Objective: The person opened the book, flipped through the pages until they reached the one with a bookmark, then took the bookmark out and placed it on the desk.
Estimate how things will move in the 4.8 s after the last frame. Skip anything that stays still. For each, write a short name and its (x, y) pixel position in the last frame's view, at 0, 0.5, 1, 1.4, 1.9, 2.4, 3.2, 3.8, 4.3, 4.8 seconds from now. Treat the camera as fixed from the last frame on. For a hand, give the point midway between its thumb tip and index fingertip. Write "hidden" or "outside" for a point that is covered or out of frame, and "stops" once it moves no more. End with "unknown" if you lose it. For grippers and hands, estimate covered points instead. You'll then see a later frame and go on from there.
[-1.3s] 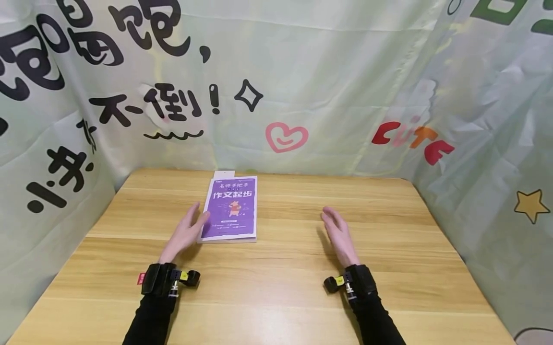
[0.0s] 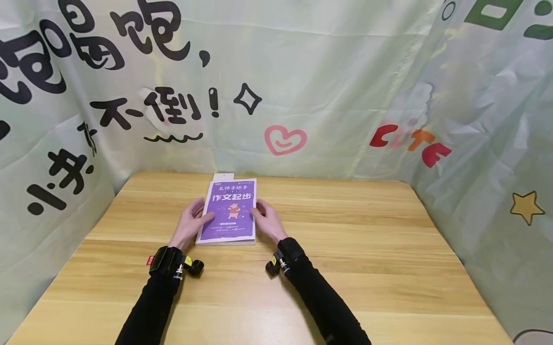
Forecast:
purple paperback book: (230, 211) (229, 211) (235, 215) (249, 222) (264, 232) (276, 241) (281, 248) stops
left hand: (211, 207) (214, 211) (223, 216) (239, 225) (255, 239) (265, 251) (270, 259) (272, 261) (272, 262) (275, 275)
right hand: (258, 204) (253, 210) (258, 215) (271, 223) (287, 235) (299, 245) (305, 254) (307, 256) (305, 255) (301, 263)

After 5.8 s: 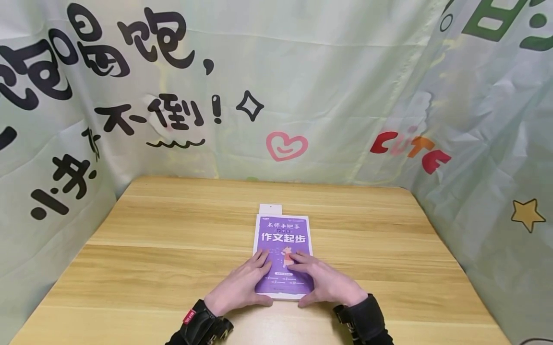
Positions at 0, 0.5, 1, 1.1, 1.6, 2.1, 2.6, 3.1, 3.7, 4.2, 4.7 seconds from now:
purple paperback book: (284, 256) (284, 256) (284, 256) (284, 256) (284, 256) (284, 255) (282, 255) (283, 256) (270, 253) (263, 252) (258, 253)
right hand: (297, 287) (297, 289) (298, 291) (298, 290) (300, 275) (305, 252) (294, 248) (270, 262) (256, 282) (256, 289) (264, 290)

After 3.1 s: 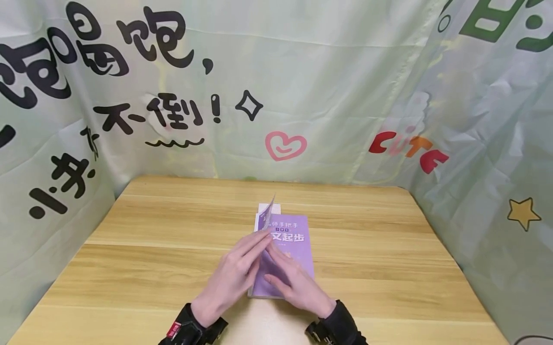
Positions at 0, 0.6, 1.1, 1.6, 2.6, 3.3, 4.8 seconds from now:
purple paperback book: (282, 255) (269, 252) (262, 251) (257, 252) stops
left hand: (270, 249) (241, 246) (235, 247) (245, 254) (259, 262) (261, 264) (272, 276)
right hand: (269, 261) (256, 281) (255, 288) (263, 289) (277, 290) (285, 293) (293, 260)

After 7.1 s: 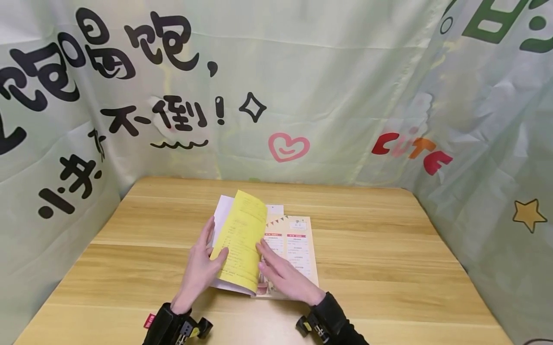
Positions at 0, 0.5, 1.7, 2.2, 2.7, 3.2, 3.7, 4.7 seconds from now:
left hand: (224, 235) (220, 248) (257, 262) (260, 265) (262, 270) (275, 280) (277, 284) (277, 286)
right hand: (262, 256) (254, 268) (274, 268) (289, 272) (296, 287) (297, 289) (297, 291) (298, 286)

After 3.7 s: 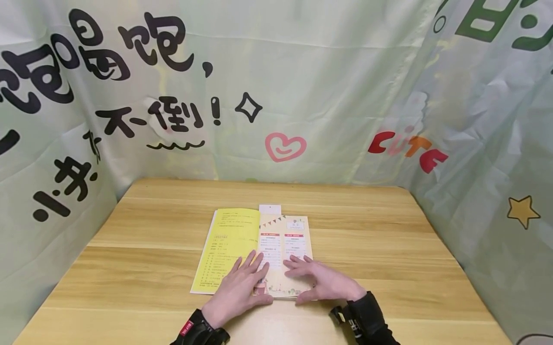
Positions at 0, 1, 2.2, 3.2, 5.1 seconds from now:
left hand: (275, 284) (274, 286) (270, 292) (274, 270) (228, 233)
right hand: (295, 291) (295, 285) (299, 256) (298, 234) (260, 260)

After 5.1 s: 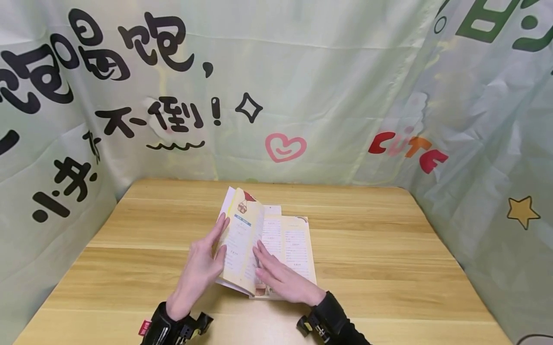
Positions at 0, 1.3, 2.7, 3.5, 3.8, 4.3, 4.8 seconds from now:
left hand: (229, 233) (258, 260) (271, 285) (275, 287) stops
right hand: (260, 260) (270, 265) (290, 280) (288, 289) stops

